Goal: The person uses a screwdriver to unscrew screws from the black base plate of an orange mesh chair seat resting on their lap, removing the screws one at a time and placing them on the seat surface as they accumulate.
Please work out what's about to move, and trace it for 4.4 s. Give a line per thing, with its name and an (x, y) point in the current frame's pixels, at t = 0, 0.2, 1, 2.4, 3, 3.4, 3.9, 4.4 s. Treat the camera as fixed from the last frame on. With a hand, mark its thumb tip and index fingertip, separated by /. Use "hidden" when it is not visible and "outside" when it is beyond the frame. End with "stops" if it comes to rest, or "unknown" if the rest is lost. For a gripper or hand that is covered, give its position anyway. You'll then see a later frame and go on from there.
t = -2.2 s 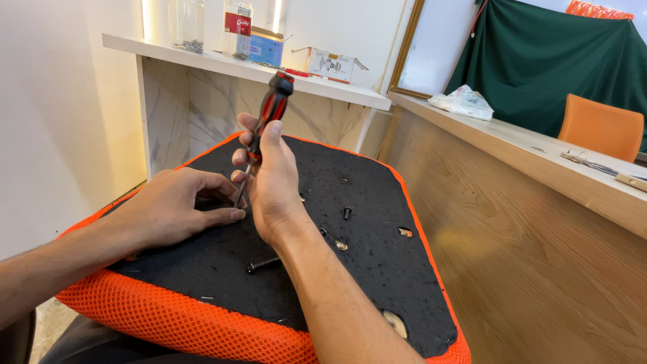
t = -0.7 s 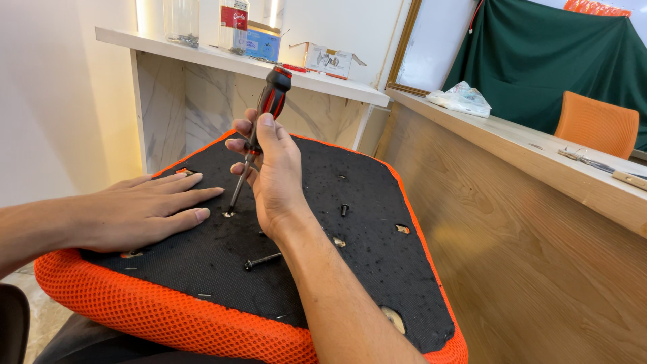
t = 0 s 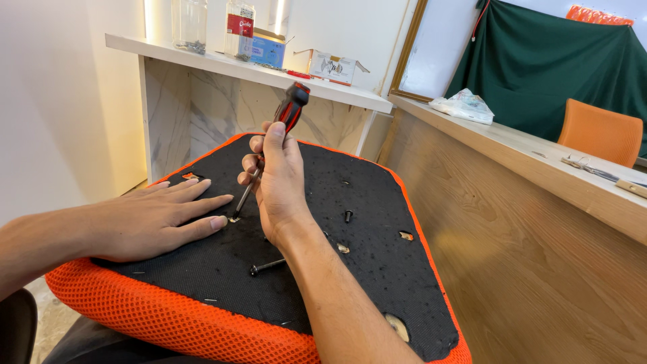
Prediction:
left hand: (214, 221)/(227, 197) (214, 223)/(227, 197) (215, 225)/(225, 198) (219, 227)/(237, 209) (225, 228)/(228, 214) (230, 225)/(230, 197) stops

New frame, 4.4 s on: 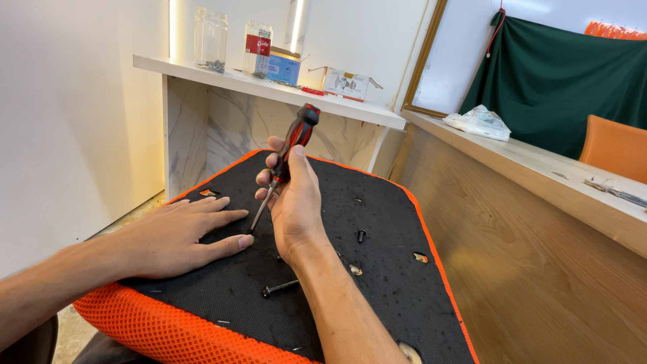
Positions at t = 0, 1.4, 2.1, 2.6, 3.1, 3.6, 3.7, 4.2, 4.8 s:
left hand: (245, 244)/(241, 212) (242, 242)/(252, 222) (246, 245)/(256, 226) (245, 245)/(257, 227) (244, 244)/(256, 226) (244, 245)/(255, 226) (244, 245)/(256, 226) (245, 245)/(254, 218) (242, 244)/(228, 209)
right hand: (298, 146)/(271, 142) (305, 143)/(270, 139) (294, 144)/(277, 149) (287, 146)/(277, 150) (287, 145)/(274, 148) (293, 144)/(273, 142) (284, 141)/(277, 145) stops

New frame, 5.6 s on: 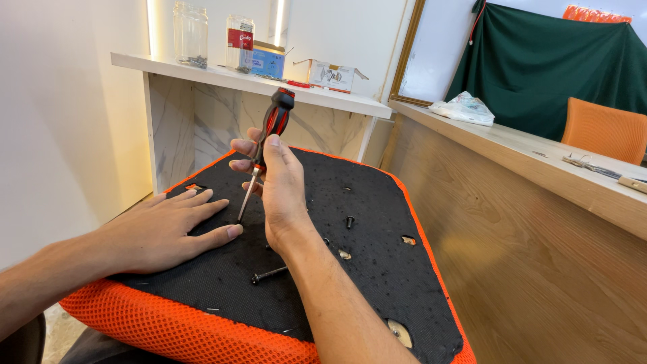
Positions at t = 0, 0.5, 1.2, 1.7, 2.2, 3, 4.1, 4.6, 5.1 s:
right hand: (275, 135)/(249, 132) (276, 135)/(250, 131) (263, 132)/(260, 136) (257, 133)/(256, 136) (253, 134)/(249, 140) (282, 135)/(266, 138) (289, 139)/(268, 140) (283, 138)/(259, 139) (290, 137)/(263, 139)

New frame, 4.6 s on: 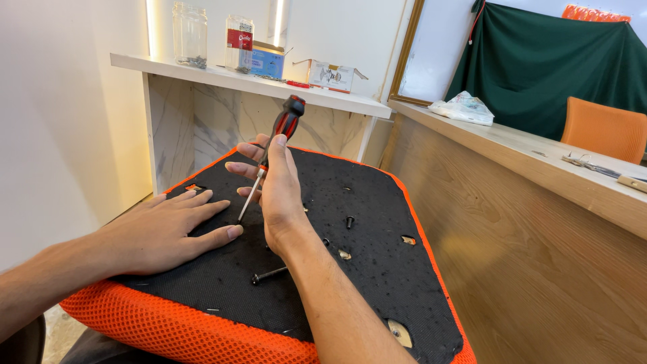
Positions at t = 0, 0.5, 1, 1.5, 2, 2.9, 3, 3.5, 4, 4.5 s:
right hand: (283, 138)/(258, 139) (289, 137)/(263, 139) (285, 135)/(262, 137) (291, 134)/(270, 139) (273, 137)/(258, 133) (266, 133)/(253, 139) (286, 132)/(261, 134) (275, 139)/(265, 137) (264, 136)/(255, 139) (263, 138)/(258, 139)

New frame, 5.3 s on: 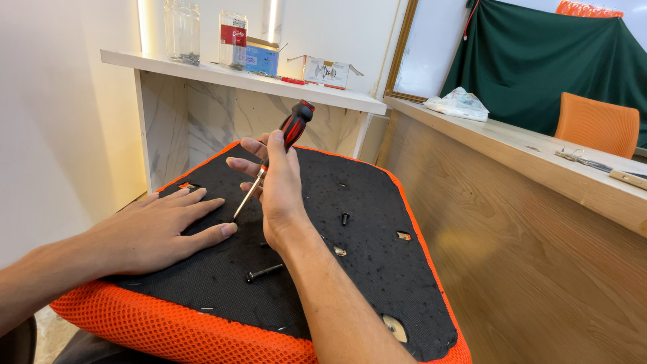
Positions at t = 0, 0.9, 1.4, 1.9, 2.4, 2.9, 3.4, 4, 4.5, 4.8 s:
red and black screwdriver: (274, 153) (253, 142) (262, 145) (260, 143) (254, 141) (263, 144) (271, 150) (269, 147) (270, 148) (275, 152)
left hand: (225, 233)/(213, 201) (225, 232)/(213, 201) (225, 232)/(215, 200) (226, 232)/(214, 201) (227, 231)/(216, 200) (226, 230)/(217, 200) (225, 230)/(227, 203) stops
right hand: (280, 133)/(261, 139) (244, 128)/(240, 132) (261, 134)/(258, 139) (264, 130)/(244, 135) (272, 128)/(245, 130) (277, 135)/(249, 131) (288, 136)/(268, 132) (283, 135)/(255, 131) (283, 137)/(260, 132) (271, 137)/(264, 136)

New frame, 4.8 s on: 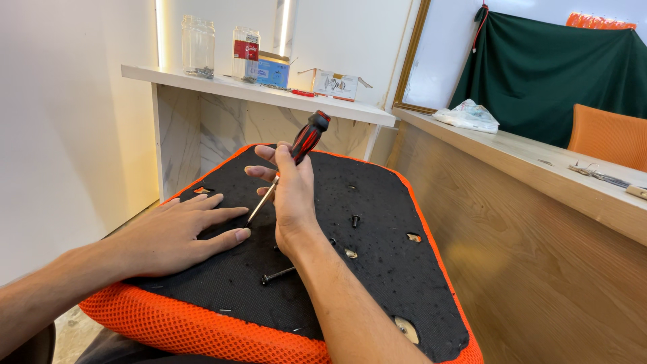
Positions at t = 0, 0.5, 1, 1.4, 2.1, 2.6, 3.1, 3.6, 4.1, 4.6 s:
left hand: (241, 238)/(244, 208) (241, 237)/(243, 208) (241, 235)/(250, 222) (243, 237)/(252, 222) (240, 239)/(242, 211) (240, 242)/(243, 211) (243, 244)/(246, 216) stops
right hand: (285, 148)/(277, 146) (284, 144)/(276, 147) (279, 142)/(266, 148) (288, 144)/(268, 148) (289, 144)/(279, 150) (302, 142)/(284, 146) (287, 141)/(270, 142) (280, 146)/(266, 143) stops

